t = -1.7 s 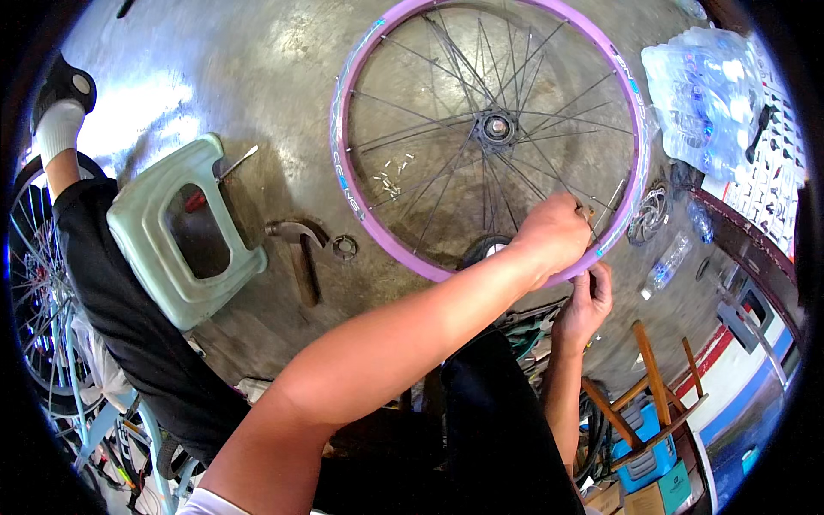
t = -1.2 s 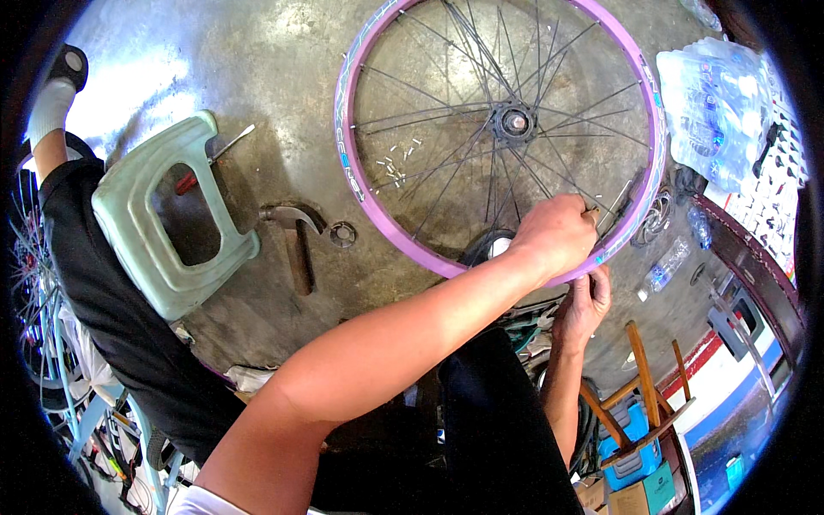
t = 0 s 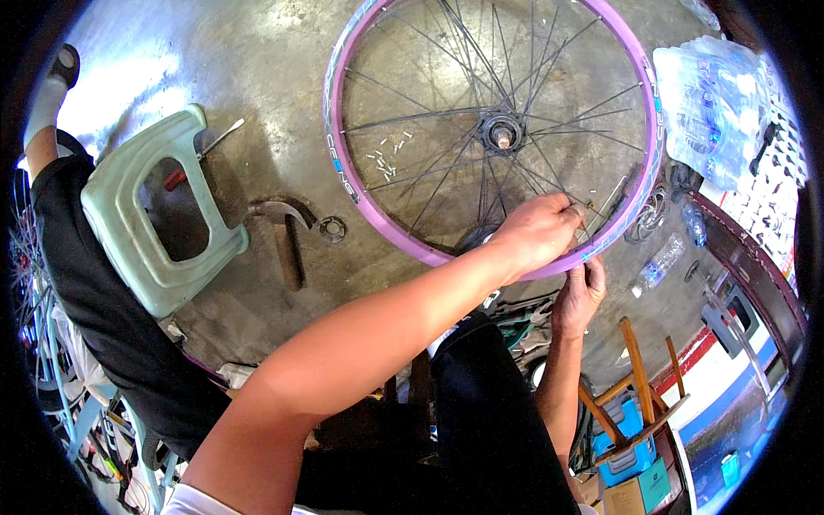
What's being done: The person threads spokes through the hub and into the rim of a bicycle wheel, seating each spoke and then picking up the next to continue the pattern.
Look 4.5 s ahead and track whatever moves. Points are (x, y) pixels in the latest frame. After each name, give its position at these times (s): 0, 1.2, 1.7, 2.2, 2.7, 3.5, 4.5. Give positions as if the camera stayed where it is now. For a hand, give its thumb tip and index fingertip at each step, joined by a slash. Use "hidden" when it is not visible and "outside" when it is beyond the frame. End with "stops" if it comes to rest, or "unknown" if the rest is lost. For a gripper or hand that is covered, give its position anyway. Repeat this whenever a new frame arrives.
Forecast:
bicycle wheel with pink rim: (498, 133) (478, 121) (484, 116) (481, 116) (483, 118) (510, 115) (498, 107)
left hand: (579, 211)/(573, 225) (555, 217)/(552, 218) (556, 212)/(550, 212) (558, 215)/(555, 215) (552, 216)/(549, 220) (556, 234)/(570, 228) (553, 227)/(575, 231)
right hand: (576, 261)/(580, 250) (558, 252)/(560, 247) (560, 248)/(561, 242) (560, 249)/(563, 245) (553, 264)/(557, 251) (548, 254)/(566, 246) (563, 255)/(577, 247)

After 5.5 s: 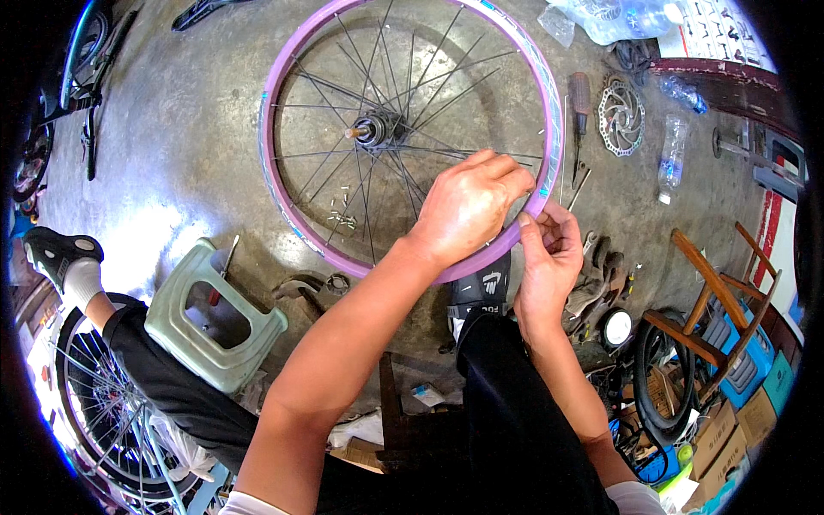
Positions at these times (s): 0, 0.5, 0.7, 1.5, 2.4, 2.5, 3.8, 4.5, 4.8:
left hand: (508, 198)/(523, 186) (502, 201)/(521, 186) (504, 192)/(517, 178) (500, 196)/(522, 184) (508, 192)/(505, 175) (510, 192)/(506, 177) (521, 187)/(510, 179) stops

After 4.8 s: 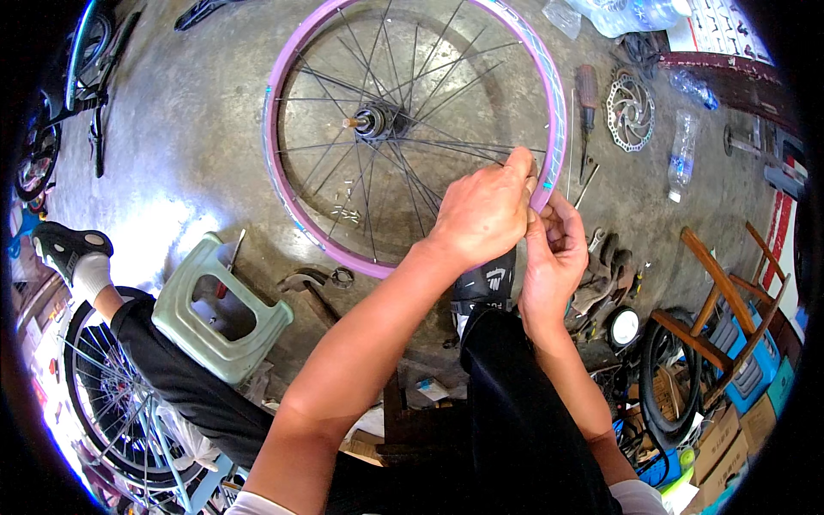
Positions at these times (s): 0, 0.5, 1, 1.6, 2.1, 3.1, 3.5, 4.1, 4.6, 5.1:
left hand: (528, 184)/(514, 176) (529, 178)/(513, 175) (530, 175)/(513, 174) (525, 168)/(509, 176) (522, 178)/(517, 173) (321, 222)/(314, 217) (335, 207)/(332, 203) (329, 220)/(321, 213) (500, 263)/(503, 253) (518, 151)/(508, 134)
right hand: (529, 212)/(545, 190) (530, 210)/(545, 189) (527, 211)/(544, 189) (527, 209)/(544, 189) (527, 209)/(545, 188) (545, 219)/(535, 199) (542, 226)/(523, 206) (564, 228)/(561, 212) (511, 270)/(514, 256) (591, 144)/(582, 132)

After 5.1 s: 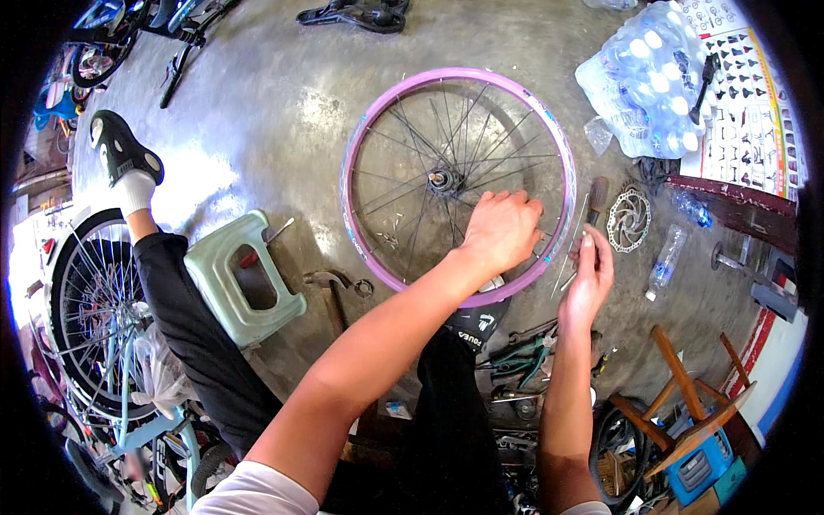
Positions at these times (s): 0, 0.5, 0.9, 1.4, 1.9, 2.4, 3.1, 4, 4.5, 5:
left hand: (533, 231)/(529, 217) (543, 218)/(535, 212) (546, 225)/(537, 220) (544, 229)/(536, 224) stops
right hand: (585, 238)/(582, 228) (583, 223)/(577, 214) (579, 232)/(578, 224) (569, 238)/(571, 232) stops

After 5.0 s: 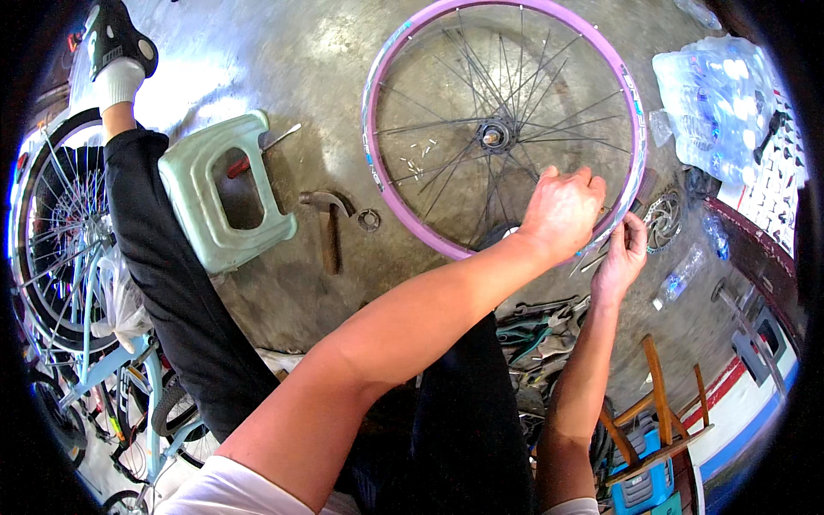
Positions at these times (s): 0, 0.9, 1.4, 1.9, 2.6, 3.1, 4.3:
right hand: (616, 218)/(619, 213) (582, 224)/(604, 215) (605, 227)/(609, 215) (606, 218)/(615, 210) (605, 222)/(613, 214) (596, 226)/(609, 215) (598, 225)/(609, 211)

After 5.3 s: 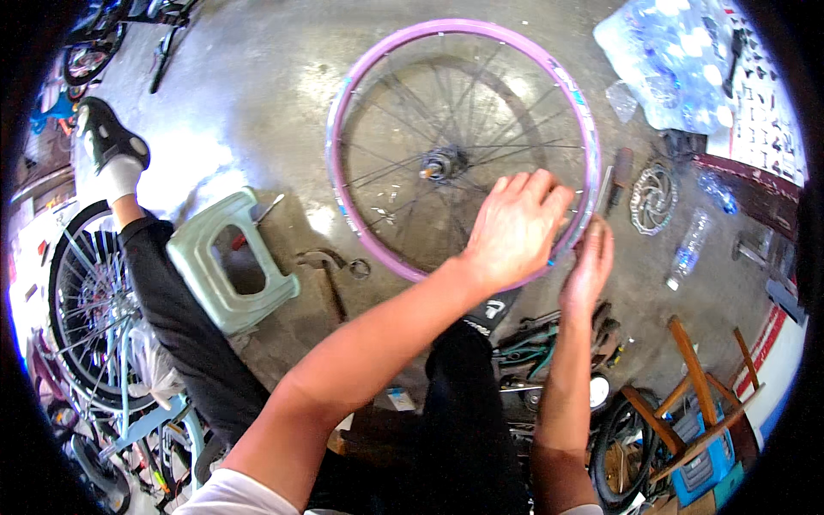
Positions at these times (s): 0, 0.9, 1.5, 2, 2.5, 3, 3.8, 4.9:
bicycle wheel with pink rim: (445, 162) (468, 156) (465, 155) (473, 152) (471, 153) (461, 152) (465, 161) (453, 152)
left hand: (552, 220)/(558, 198) (332, 163)/(332, 164) (332, 155)/(331, 157) (333, 144)/(331, 146) stops
right hand: (594, 225)/(587, 211) (603, 148)/(600, 152) (596, 150)/(592, 154) (593, 157)/(587, 159) (598, 165)/(593, 164) (592, 158)/(591, 156) (592, 171)/(584, 178) (593, 170)/(584, 171)

